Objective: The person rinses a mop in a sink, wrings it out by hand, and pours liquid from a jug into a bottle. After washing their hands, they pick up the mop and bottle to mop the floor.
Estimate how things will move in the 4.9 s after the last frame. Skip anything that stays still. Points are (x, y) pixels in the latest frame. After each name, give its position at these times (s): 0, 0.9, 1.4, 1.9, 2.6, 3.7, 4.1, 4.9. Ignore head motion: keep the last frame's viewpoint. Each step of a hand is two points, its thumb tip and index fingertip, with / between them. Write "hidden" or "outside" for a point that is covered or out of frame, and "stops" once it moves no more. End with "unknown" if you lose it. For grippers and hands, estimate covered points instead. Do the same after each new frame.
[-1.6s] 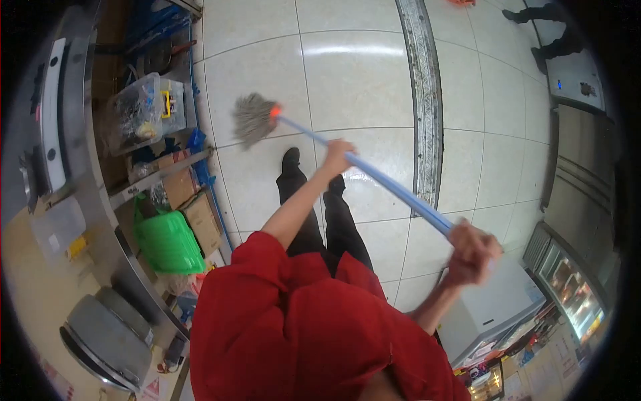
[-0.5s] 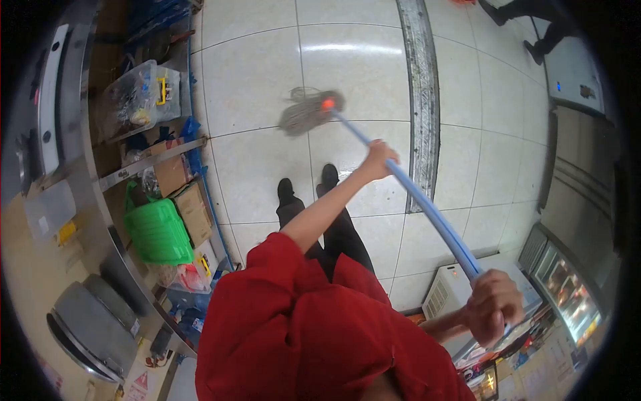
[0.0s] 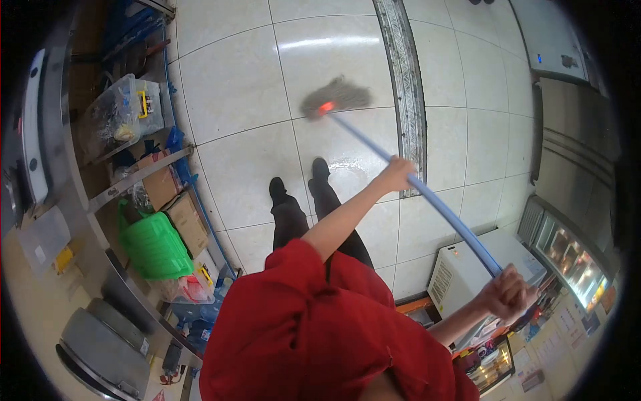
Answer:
string mop with blue handle: (381, 152) (346, 199) (218, 248) (321, 225) (270, 265) (298, 301) (343, 320) (332, 335)
left hand: (411, 182)/(408, 177) (390, 208)/(387, 205) (263, 232)/(260, 233) (364, 220)/(356, 218) (293, 245)/(290, 248) (315, 286)/(313, 285) (357, 302)/(354, 302) (339, 318)/(337, 316)
right hand: (524, 287)/(517, 297) (454, 355)/(451, 355) (316, 329)/(324, 330) (305, 363)/(315, 366) (374, 318)/(373, 318) (379, 350)/(379, 351) (389, 396)/(390, 395) (391, 385)/(385, 385)

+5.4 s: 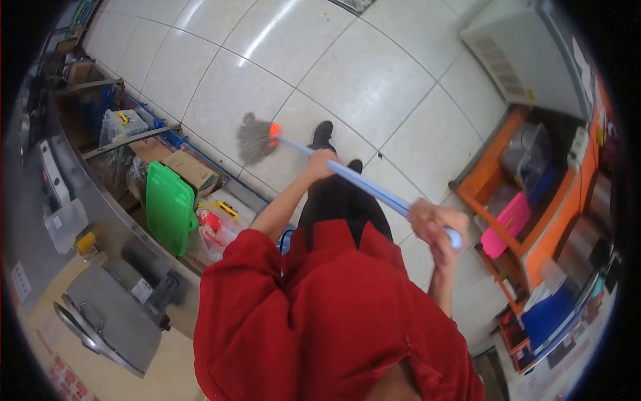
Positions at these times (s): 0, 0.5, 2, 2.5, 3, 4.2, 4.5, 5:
string mop with blue handle: (306, 151) (454, 278) outside outside outside (166, 30) outside (216, 10)
left hand: (344, 163)/(335, 165) (452, 292)/(442, 290) (368, 30)/(367, 28) outside outside (223, 24)/(220, 34) outside (280, 11)/(277, 11)
right hand: (434, 225)/(436, 234) outside (431, 37)/(430, 38) outside outside outside unknown

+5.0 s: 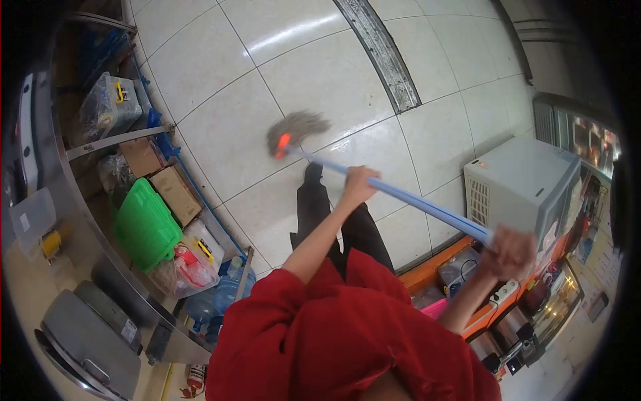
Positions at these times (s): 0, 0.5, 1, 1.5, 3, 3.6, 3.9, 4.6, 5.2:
string mop with blue handle: (340, 169) (376, 188) (424, 208) (425, 181) (392, 207) (438, 169) (337, 226) (352, 245) (302, 285)
left hand: (378, 183)/(376, 180) (385, 186)/(383, 186) (419, 240)/(421, 238) (412, 205)/(413, 204) (377, 200)/(375, 202) (444, 175)/(442, 171) (369, 220)/(365, 218) (393, 241)/(391, 235) (321, 264)/(318, 266)
right hand: (534, 241)/(518, 256) (518, 249)/(510, 256) (456, 325)/(456, 317) (442, 295)/(437, 294) (495, 240)/(485, 249) (525, 273)/(516, 279) (480, 273)/(470, 285) (418, 375)/(416, 375) (401, 315)/(402, 320)

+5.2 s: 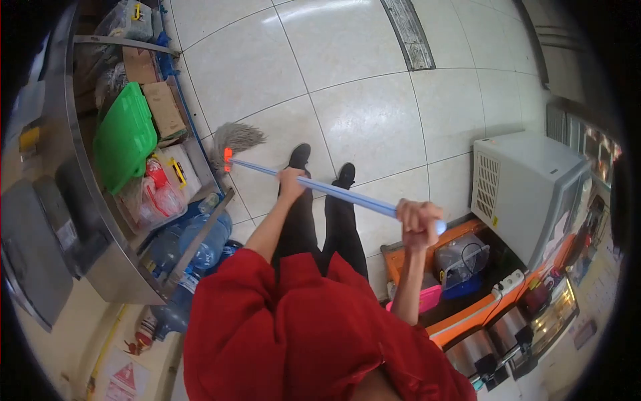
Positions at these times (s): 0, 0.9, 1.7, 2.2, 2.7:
string mop with blue handle: (274, 173) (389, 204) (398, 211) (317, 263) (358, 290)
left hand: (306, 176)/(302, 179) (406, 212)/(403, 209) (412, 207)/(405, 205) (338, 262)/(335, 259) (361, 272)/(358, 272)
right hand: (426, 208)/(424, 225) (517, 285)/(510, 292) (401, 358)/(411, 360) (411, 356)/(407, 359) (381, 398)/(383, 395)

